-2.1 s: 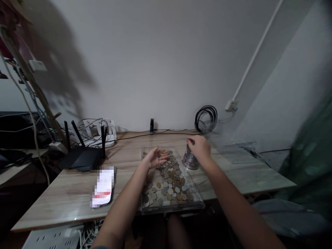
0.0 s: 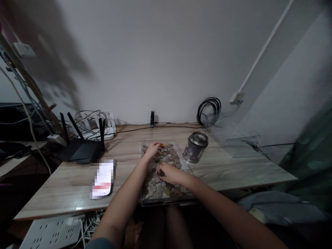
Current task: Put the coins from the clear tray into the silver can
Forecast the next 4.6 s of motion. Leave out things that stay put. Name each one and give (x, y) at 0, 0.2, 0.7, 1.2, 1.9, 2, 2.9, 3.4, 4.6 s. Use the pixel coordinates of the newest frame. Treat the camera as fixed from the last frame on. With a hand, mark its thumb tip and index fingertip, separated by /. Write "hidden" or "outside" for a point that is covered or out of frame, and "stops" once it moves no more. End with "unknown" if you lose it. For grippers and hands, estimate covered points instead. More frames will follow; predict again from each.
handful of coins: (160, 173) (163, 175) (165, 176) (170, 186) (177, 188) (179, 186) (172, 162) (163, 166) (166, 174)
small coin: hidden hidden hidden hidden hidden hidden (174, 154) (199, 135) hidden
left hand: (161, 145)/(163, 145) (162, 145)/(164, 146) (162, 146)/(164, 146) (161, 146)/(164, 147) (162, 146)/(165, 146) (162, 147)/(165, 147) (174, 158)/(176, 156) (165, 163)/(163, 163) (168, 170)/(170, 168)
right hand: (163, 179)/(159, 173) (164, 180)/(162, 177) (165, 181)/(163, 179) (174, 196)/(170, 191) (184, 193)/(180, 195) (185, 190)/(182, 192) (175, 155)/(173, 153) (196, 138)/(194, 137) (201, 135)/(201, 135)

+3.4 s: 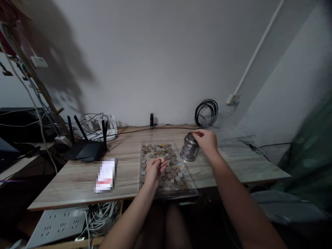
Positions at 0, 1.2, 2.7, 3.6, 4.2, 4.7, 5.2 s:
handful of coins: (160, 163) (162, 170) (164, 172) (162, 170) (164, 170) (163, 169) (160, 172)
left hand: (162, 160)/(160, 160) (164, 166)/(166, 164) (164, 166)/(167, 165) (161, 165)/(163, 162) (158, 164)/(163, 162) (157, 163)/(162, 162) (157, 161)/(163, 161)
right hand: (190, 136)/(188, 136) (195, 134)/(196, 134) (171, 173)/(170, 171) (184, 140)/(182, 138) (191, 136)/(189, 136) (187, 138)/(186, 136) (179, 148)/(177, 148)

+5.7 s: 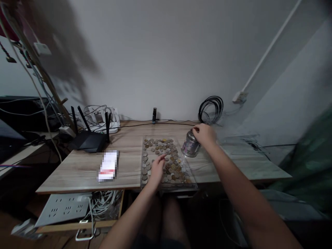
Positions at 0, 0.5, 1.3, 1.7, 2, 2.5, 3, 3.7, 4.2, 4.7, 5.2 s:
handful of coins: hidden hidden (170, 164) (164, 164) (163, 163) (163, 162) (160, 167) (157, 166) hidden hidden hidden
small coin: hidden hidden hidden (167, 158) (197, 130) hidden hidden hidden hidden hidden hidden
left hand: (163, 160)/(166, 156) (166, 167)/(166, 163) (170, 164)/(174, 164) (164, 160)/(169, 159) (163, 163)/(164, 158) (161, 159)/(162, 157) (156, 157)/(163, 157) (151, 155)/(161, 153) (153, 155)/(161, 154) (164, 166)/(165, 163) (157, 182)/(160, 178)
right hand: (190, 134)/(191, 134) (180, 183)/(171, 175) (187, 182)/(184, 181) (167, 160)/(168, 165) (195, 132)/(193, 132) (184, 138)/(181, 136) (179, 143)/(178, 143) (161, 167)/(159, 165) (200, 129)/(200, 130) unknown

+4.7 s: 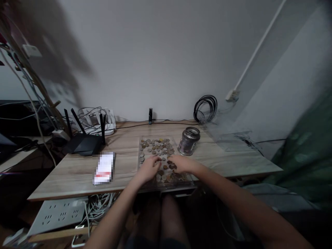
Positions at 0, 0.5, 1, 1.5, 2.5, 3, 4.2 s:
left hand: (160, 165)/(162, 162) (155, 181)/(157, 177) (150, 181)/(153, 182) (148, 182)/(152, 184) (154, 160)/(157, 158) (158, 161)/(159, 159) (160, 162)/(163, 159)

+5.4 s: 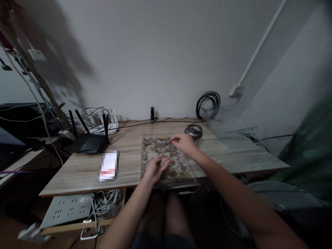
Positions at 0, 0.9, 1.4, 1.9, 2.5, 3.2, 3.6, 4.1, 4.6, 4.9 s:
handful of coins: hidden hidden hidden hidden hidden hidden hidden (168, 161) (160, 159) (160, 159)
small coin: hidden hidden hidden hidden hidden hidden hidden hidden (163, 153) (194, 126)
left hand: (161, 159)/(164, 155) (152, 153)/(161, 153) (154, 153)/(162, 152) (157, 155)/(160, 154) (169, 163)/(171, 162) (167, 179)/(168, 175) (173, 174)/(171, 171) (170, 159)/(171, 161) (160, 157)/(164, 154) (161, 158)/(162, 155)
right hand: (174, 141)/(172, 141) (159, 167)/(159, 167) unknown

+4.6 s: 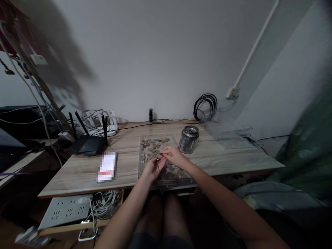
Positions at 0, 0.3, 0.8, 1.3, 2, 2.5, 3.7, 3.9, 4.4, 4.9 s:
small coin: (161, 154) (191, 127) hidden hidden hidden hidden hidden hidden hidden hidden
small coin: hidden hidden hidden hidden hidden hidden (170, 173) (170, 173) (192, 127) hidden
left hand: (159, 158)/(162, 155) (159, 158)/(160, 156) (160, 158)/(161, 155) (157, 157)/(162, 155) (151, 153)/(159, 153) (152, 153)/(159, 153) (155, 156)/(158, 154) (157, 156)/(159, 155) (170, 166)/(171, 164) (150, 156)/(152, 155)
right hand: (164, 153)/(160, 154) (192, 128)/(191, 128) (160, 156)/(159, 155) (193, 129)/(193, 129) (159, 164)/(160, 165) (191, 128)/(193, 129) (179, 178)/(173, 178) (177, 178)/(174, 180) (193, 127)/(193, 126) (164, 175)/(160, 166)

